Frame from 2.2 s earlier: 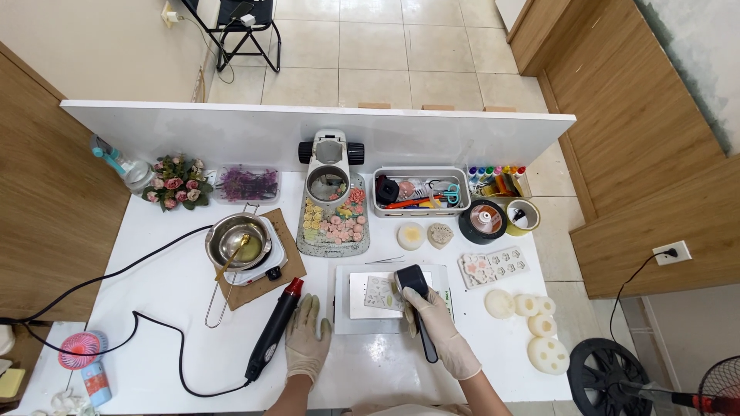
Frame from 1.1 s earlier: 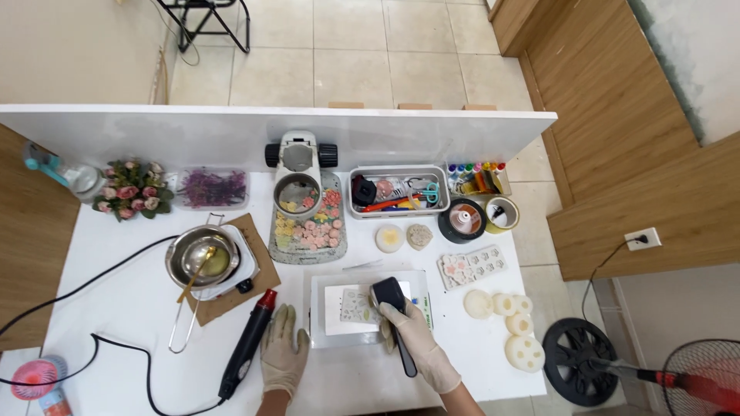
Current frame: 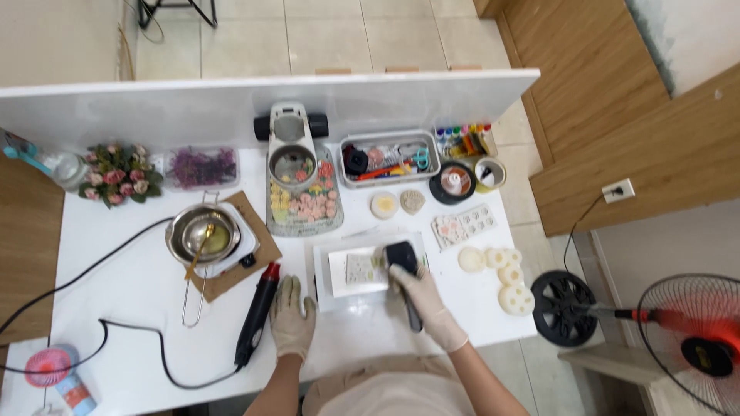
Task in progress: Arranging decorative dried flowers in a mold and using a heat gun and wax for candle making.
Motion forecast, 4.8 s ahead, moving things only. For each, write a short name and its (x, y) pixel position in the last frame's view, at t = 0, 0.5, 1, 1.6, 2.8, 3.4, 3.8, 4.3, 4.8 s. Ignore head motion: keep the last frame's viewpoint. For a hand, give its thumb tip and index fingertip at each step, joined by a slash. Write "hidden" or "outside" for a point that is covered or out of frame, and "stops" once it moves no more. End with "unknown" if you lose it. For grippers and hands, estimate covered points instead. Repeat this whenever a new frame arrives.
left hand: (308, 299)/(295, 278) (310, 299)/(299, 279) (314, 304)/(308, 290) (381, 292)/(358, 247) (381, 289)/(358, 258) stops
right hand: (395, 266)/(393, 271) (414, 261)/(413, 269) (400, 256)/(401, 258) (395, 258)/(395, 260) (395, 262)/(393, 262) (395, 262)/(394, 262) (392, 264)/(391, 261) (387, 266)/(389, 259) (393, 261)/(391, 259)

